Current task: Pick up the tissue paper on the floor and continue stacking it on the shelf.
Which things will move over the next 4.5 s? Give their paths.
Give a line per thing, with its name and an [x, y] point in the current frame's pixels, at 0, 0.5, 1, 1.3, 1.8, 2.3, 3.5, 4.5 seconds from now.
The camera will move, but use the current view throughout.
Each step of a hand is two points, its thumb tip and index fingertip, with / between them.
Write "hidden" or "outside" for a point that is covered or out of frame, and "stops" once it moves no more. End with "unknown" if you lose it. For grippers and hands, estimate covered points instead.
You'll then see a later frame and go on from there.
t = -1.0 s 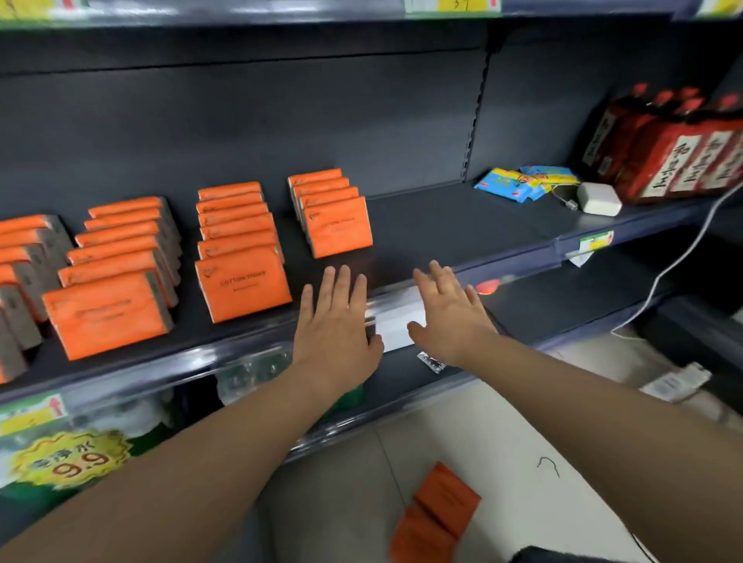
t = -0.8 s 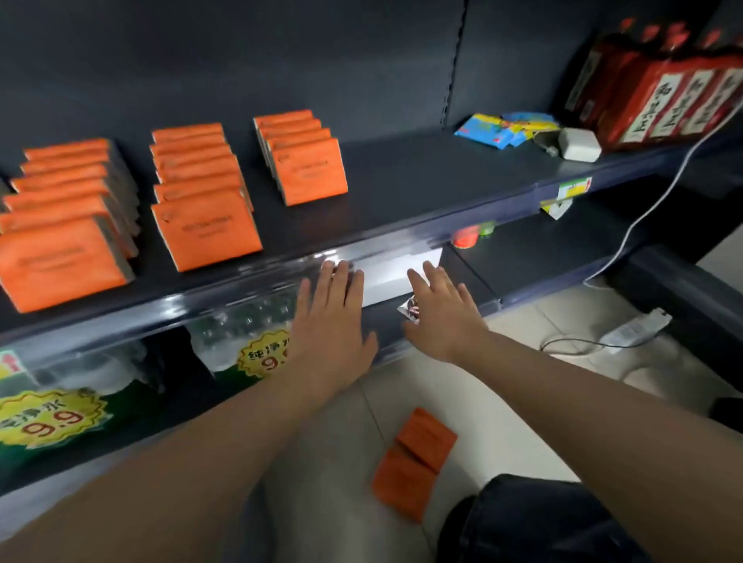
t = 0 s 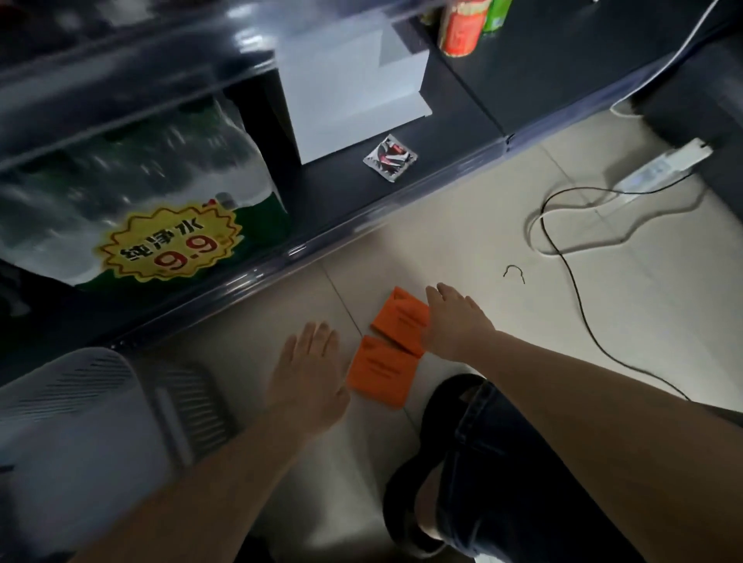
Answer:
orange tissue pack: [404, 320] [402, 320] [399, 322] [397, 323] [386, 309] [329, 280] outside outside
orange tissue pack: [382, 371] [382, 371] [384, 376] [374, 377] [344, 378] [270, 337] hidden outside
left hand: [348, 377]/[335, 320] [364, 362]/[372, 324] [359, 375]/[365, 340] [352, 382]/[352, 350] [328, 379]/[325, 346] [258, 315]/[239, 315] unknown
right hand: [415, 330]/[428, 290] [416, 331]/[426, 314] [419, 332]/[426, 313] [418, 327]/[424, 313] [400, 311]/[414, 307] [345, 291]/[370, 283] unknown

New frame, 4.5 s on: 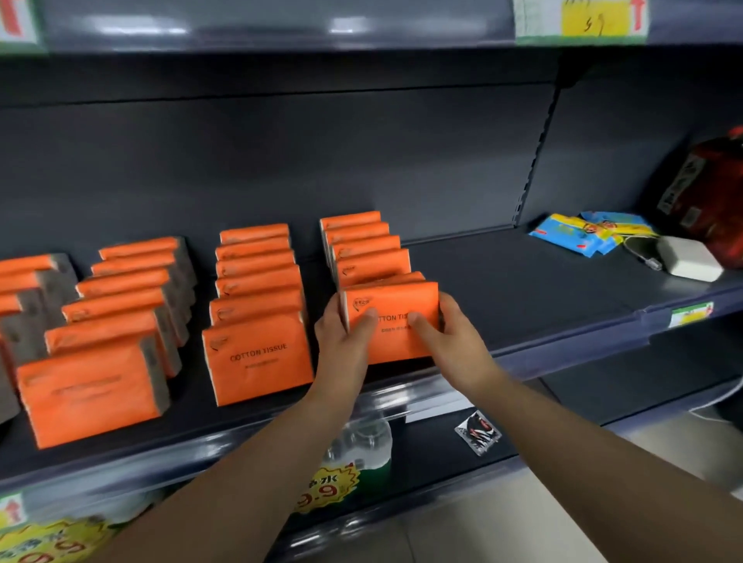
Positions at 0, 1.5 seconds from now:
left hand: [378, 306]/[355, 285] [367, 323]/[346, 299]

